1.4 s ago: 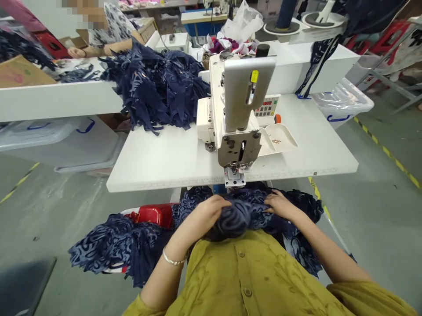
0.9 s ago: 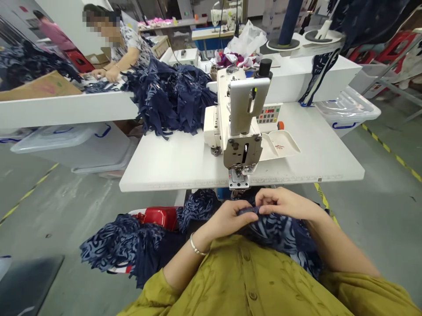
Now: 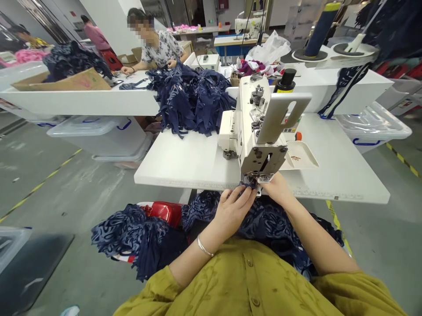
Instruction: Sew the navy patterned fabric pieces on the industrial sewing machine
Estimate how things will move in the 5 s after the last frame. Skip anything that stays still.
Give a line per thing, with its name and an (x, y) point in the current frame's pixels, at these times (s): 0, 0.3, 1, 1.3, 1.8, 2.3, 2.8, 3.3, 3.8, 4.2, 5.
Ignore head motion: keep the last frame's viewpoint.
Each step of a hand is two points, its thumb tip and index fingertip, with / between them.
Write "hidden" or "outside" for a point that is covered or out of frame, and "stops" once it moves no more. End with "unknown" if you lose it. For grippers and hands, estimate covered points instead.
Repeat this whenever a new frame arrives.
navy patterned bra piece: (258, 215) (259, 215) (253, 220) (245, 223) (226, 233) (211, 206) (203, 207) stops
navy patterned bra piece: hidden hidden hidden hidden hidden (261, 217) (266, 219) (264, 234) (254, 235) (267, 217) (264, 214)
left hand: (246, 201)/(257, 192) (248, 200)/(256, 188) (252, 203)/(258, 189) (244, 252)/(228, 202) (209, 240)/(206, 215) (203, 219)/(194, 200) (238, 214)/(238, 206) (260, 218)/(258, 225) (255, 219)/(254, 224) (248, 202)/(260, 194) (244, 203)/(255, 187)
right hand: (256, 174)/(252, 168) (256, 172)/(252, 163) (259, 194)/(259, 192) (261, 221)/(254, 223) (248, 226)/(238, 231) (244, 200)/(243, 198) (262, 221)/(261, 220) (269, 222)/(258, 217) (262, 214)/(251, 209) (264, 177)/(260, 178) (255, 170)/(251, 162)

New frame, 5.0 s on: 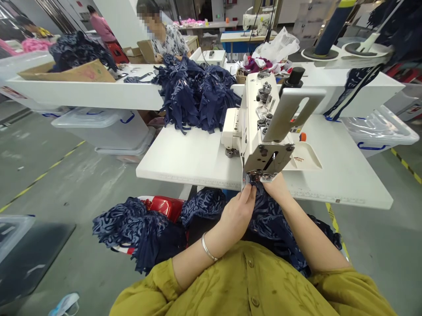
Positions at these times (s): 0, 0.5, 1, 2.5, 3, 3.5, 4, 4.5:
navy patterned bra piece: (265, 213) (265, 214) (241, 226) (260, 216) (260, 215) (257, 221) (248, 226) (204, 205)
left hand: (245, 202)/(256, 186) (251, 201)/(256, 187) (239, 212)/(250, 215) (247, 200)/(256, 190) (248, 199)/(257, 187) unknown
right hand: (257, 169)/(254, 161) (262, 170)/(259, 165) (253, 224)/(254, 218) (258, 170)/(254, 160) (258, 170)/(255, 156) (260, 196)/(258, 195) (265, 223)/(249, 225) (243, 202)/(241, 199)

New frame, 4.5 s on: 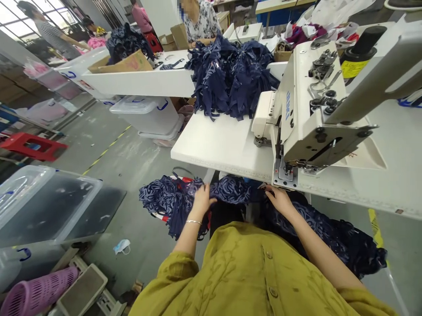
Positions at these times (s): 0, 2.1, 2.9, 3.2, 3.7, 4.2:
navy patterned bra piece: (285, 211) (295, 210) (297, 210) (296, 210) (267, 220) (300, 236)
left hand: (213, 196)/(210, 184) (273, 199)/(295, 187) (277, 196)/(289, 181) (276, 195)/(289, 182) (261, 200)/(275, 209) (308, 232)/(291, 223)
right hand: (268, 193)/(266, 190) (293, 161)/(291, 149) (292, 156)/(293, 145) (301, 166)/(299, 158) (284, 214)/(284, 213) (313, 216)/(317, 230)

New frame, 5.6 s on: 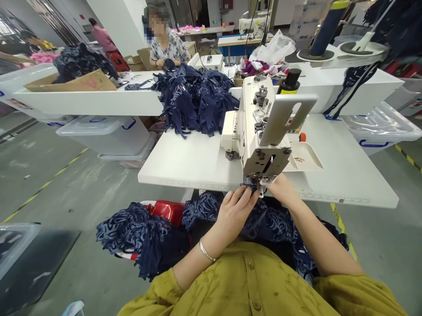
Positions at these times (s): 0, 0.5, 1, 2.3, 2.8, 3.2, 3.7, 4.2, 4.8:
navy patterned bra piece: (261, 219) (260, 217) (256, 221) (214, 208) (205, 209) stops
navy patterned bra piece: hidden hidden hidden (265, 223) (262, 232) (262, 234) (250, 228) (266, 219) (266, 216)
left hand: (246, 204)/(257, 193) (250, 202)/(259, 191) (250, 203)/(259, 192) (207, 216)/(207, 207) (260, 219)/(251, 229) (263, 223)/(254, 233) (238, 221)/(236, 221) (254, 205)/(260, 198) (245, 204)/(255, 191)
right hand: (259, 175)/(253, 169) (260, 175)/(254, 163) (263, 190)/(263, 188) (268, 215)/(267, 217) (273, 226)/(262, 231) (273, 206)/(261, 193) (299, 207)/(282, 197) (267, 187)/(261, 186) (257, 173)/(252, 164)

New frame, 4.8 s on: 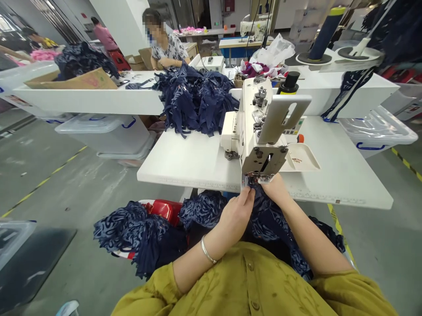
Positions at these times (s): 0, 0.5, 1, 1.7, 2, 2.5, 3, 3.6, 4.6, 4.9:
navy patterned bra piece: (264, 214) (265, 215) (265, 218) (270, 234) (274, 238) (241, 213) (260, 214) (258, 215) (262, 226) (214, 217)
left hand: (243, 203)/(254, 190) (247, 201)/(255, 188) (259, 205)/(255, 190) (248, 217)/(251, 203) (267, 220)/(260, 225) (230, 191)/(234, 191) (247, 202)/(257, 193) (246, 201)/(254, 189) (236, 233)/(234, 212) (180, 204)/(186, 192)
right hand: (256, 173)/(251, 164) (255, 171)/(252, 164) (263, 175)/(260, 171) (275, 234)/(289, 243) (275, 217)/(275, 222) (267, 187)/(262, 187) (257, 175)/(253, 168) (254, 171)/(255, 156) unknown

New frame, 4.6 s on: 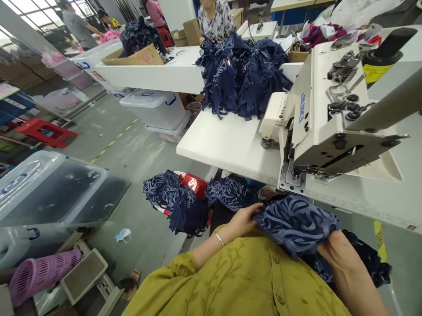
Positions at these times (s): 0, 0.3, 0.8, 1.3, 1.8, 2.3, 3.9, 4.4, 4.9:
navy patterned bra piece: (295, 224) (244, 201) (227, 191) (231, 189) stops
navy patterned bra piece: hidden hidden (286, 224) (287, 221) (285, 236) (302, 229) (295, 206) (276, 215) (297, 234)
left hand: (261, 221)/(262, 201) (212, 181)/(218, 170) (233, 207)/(224, 187) (273, 211)/(277, 209) (291, 226)/(275, 228) (306, 210)/(303, 205) (294, 200)/(299, 189) (269, 199)/(274, 196) (304, 231)/(285, 228)

